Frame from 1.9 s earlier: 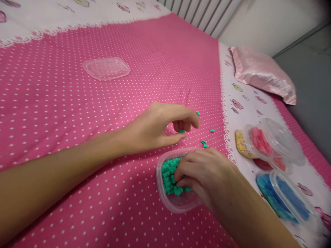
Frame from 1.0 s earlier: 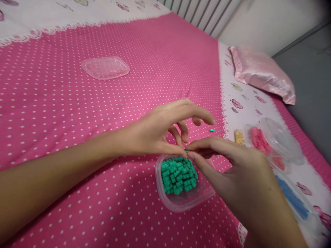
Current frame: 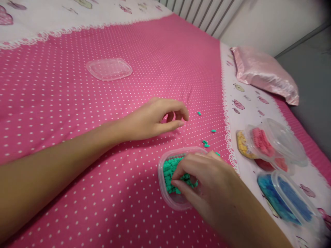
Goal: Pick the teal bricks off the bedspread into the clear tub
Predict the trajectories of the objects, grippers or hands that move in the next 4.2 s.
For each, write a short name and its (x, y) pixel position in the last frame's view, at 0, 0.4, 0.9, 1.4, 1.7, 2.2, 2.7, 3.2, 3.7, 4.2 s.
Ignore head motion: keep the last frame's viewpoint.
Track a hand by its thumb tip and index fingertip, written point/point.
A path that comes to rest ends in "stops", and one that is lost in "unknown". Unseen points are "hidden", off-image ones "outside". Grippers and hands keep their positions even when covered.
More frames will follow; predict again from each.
teal brick: (205, 142) (205, 142) (205, 142) (205, 142) (205, 142) (209, 135) (197, 140) (196, 151) hidden hidden
teal brick: (207, 145) (207, 145) (207, 145) (207, 145) (207, 143) (210, 138) (199, 142) (212, 148) (227, 151) (212, 149)
left hand: (180, 123)/(186, 123) (180, 124)/(186, 124) (180, 124)/(185, 124) (180, 127)/(177, 128) (180, 127)/(177, 129) (194, 140)/(192, 136) (196, 145)/(192, 140) (190, 150)/(195, 153) (192, 156)/(185, 155) (183, 148)/(181, 151)
right hand: (180, 180)/(179, 186) (183, 174)/(177, 184) (204, 159)/(201, 161) (198, 157)/(202, 128) (202, 144)/(200, 143) (207, 133)/(209, 132) (199, 140)/(202, 141) (215, 148)/(214, 149) (227, 149)/(224, 150) (213, 149)/(212, 153)

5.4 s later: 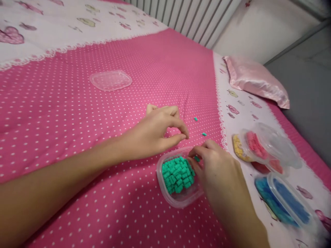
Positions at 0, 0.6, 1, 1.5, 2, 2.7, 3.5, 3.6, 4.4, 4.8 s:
teal brick: (212, 159) (212, 159) (212, 159) (212, 159) (212, 159) (212, 159) (196, 171) (193, 170) hidden hidden
left hand: (183, 134)/(185, 139) (178, 136)/(180, 140) (177, 138)/(179, 142) (179, 138)/(180, 142) (179, 139)/(179, 144) (178, 136)/(177, 140) stops
right hand: (193, 158)/(191, 163) (195, 161)/(192, 164) (199, 166)/(192, 169) (204, 167)/(194, 166) (202, 164)/(192, 167) (215, 162)/(212, 159) (201, 170)/(195, 173) (200, 170)/(194, 173) (221, 151)/(215, 150) (209, 159)/(207, 162)

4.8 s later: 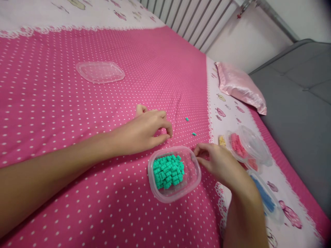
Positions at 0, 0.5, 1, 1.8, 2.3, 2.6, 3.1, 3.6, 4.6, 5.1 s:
teal brick: (193, 158) (179, 161) hidden hidden hidden hidden hidden hidden hidden hidden
teal brick: (194, 134) (194, 134) (194, 134) (194, 134) (196, 137) (166, 165) hidden hidden hidden hidden
teal brick: (187, 119) (187, 119) (187, 119) (187, 119) (187, 119) (187, 119) (187, 119) (187, 119) (214, 134) hidden
right hand: (197, 158)/(195, 161) (182, 163)/(179, 163) (174, 177)/(170, 182) (205, 135)/(200, 131) (193, 140)/(194, 137) (176, 165)/(168, 171) (176, 163)/(164, 163) (201, 137)/(194, 133) (212, 133)/(207, 130) (177, 161)/(167, 156)

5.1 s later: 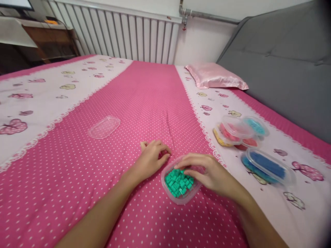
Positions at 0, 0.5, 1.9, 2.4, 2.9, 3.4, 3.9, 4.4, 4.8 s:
clear tub of teal bricks: (181, 180) (181, 180) (189, 178) (180, 179) (205, 200) (226, 240) hidden hidden hidden
clear oblong lid: (104, 127) (104, 127) (120, 118) (177, 163) (192, 176) (214, 207) hidden hidden hidden
left hand: (169, 154)/(170, 157) (170, 154)/(170, 157) (123, 126)/(120, 123) (155, 155)/(154, 143) (159, 159)/(160, 148) (163, 162)/(163, 148) (143, 168)/(143, 164) unknown
right hand: (183, 171)/(174, 171) (183, 178)/(174, 178) (185, 168)/(180, 151) (170, 177)/(181, 142) (177, 172)/(177, 149) (180, 170)/(179, 152) (189, 164)/(190, 155) unknown

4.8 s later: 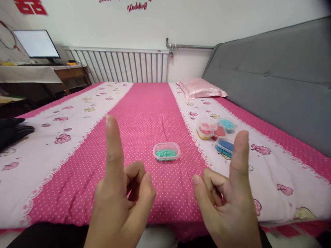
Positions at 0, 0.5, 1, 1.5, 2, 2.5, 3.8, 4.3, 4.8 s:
clear tub of teal bricks: (167, 152) (167, 152) (167, 152) (167, 152) (167, 152) (183, 144) (272, 158) (264, 154) (265, 151)
clear oblong lid: (167, 149) (167, 149) (167, 149) (167, 149) (167, 149) (183, 141) (273, 156) (265, 151) (267, 149)
left hand: (151, 177)/(107, 124) (158, 171)/(130, 115) (156, 165)/(141, 115) (150, 154)/(142, 142) (151, 151)/(150, 148) (160, 152)/(153, 140) (154, 151)/(147, 150) (159, 151)/(152, 148) (179, 157)/(178, 154)
right hand: (198, 177)/(245, 135) (197, 169)/(233, 122) (200, 166)/(233, 124) (187, 154)/(192, 144) (183, 153)/(183, 149) (170, 157)/(183, 142) (257, 165)/(281, 164) (253, 161)/(289, 161) (208, 131)/(216, 120)

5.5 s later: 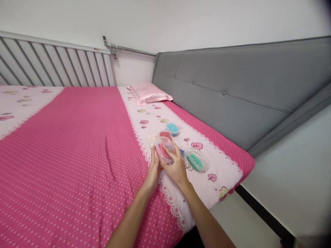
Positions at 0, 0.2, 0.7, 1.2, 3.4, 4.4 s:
small clear tub for pink bricks: (164, 151) (168, 153) (166, 156) (136, 150) (178, 141) (178, 141)
small clear round lid: (165, 149) (170, 151) (172, 153) hidden (179, 138) (179, 138)
small tub of yellow and white bricks: (154, 141) (154, 141) (154, 141) (154, 141) (144, 144) (135, 152)
bunch of pink bricks: (164, 152) (167, 154) (166, 157) (137, 150) (92, 167) (92, 167)
left hand: (156, 154)/(154, 146) (161, 155)/(157, 148) (169, 157)/(159, 147) (132, 151)/(124, 143) (143, 148)/(143, 137) (127, 144)/(129, 142)
right hand: (160, 157)/(163, 145) (163, 161)/(165, 148) (170, 156)/(170, 148) unknown

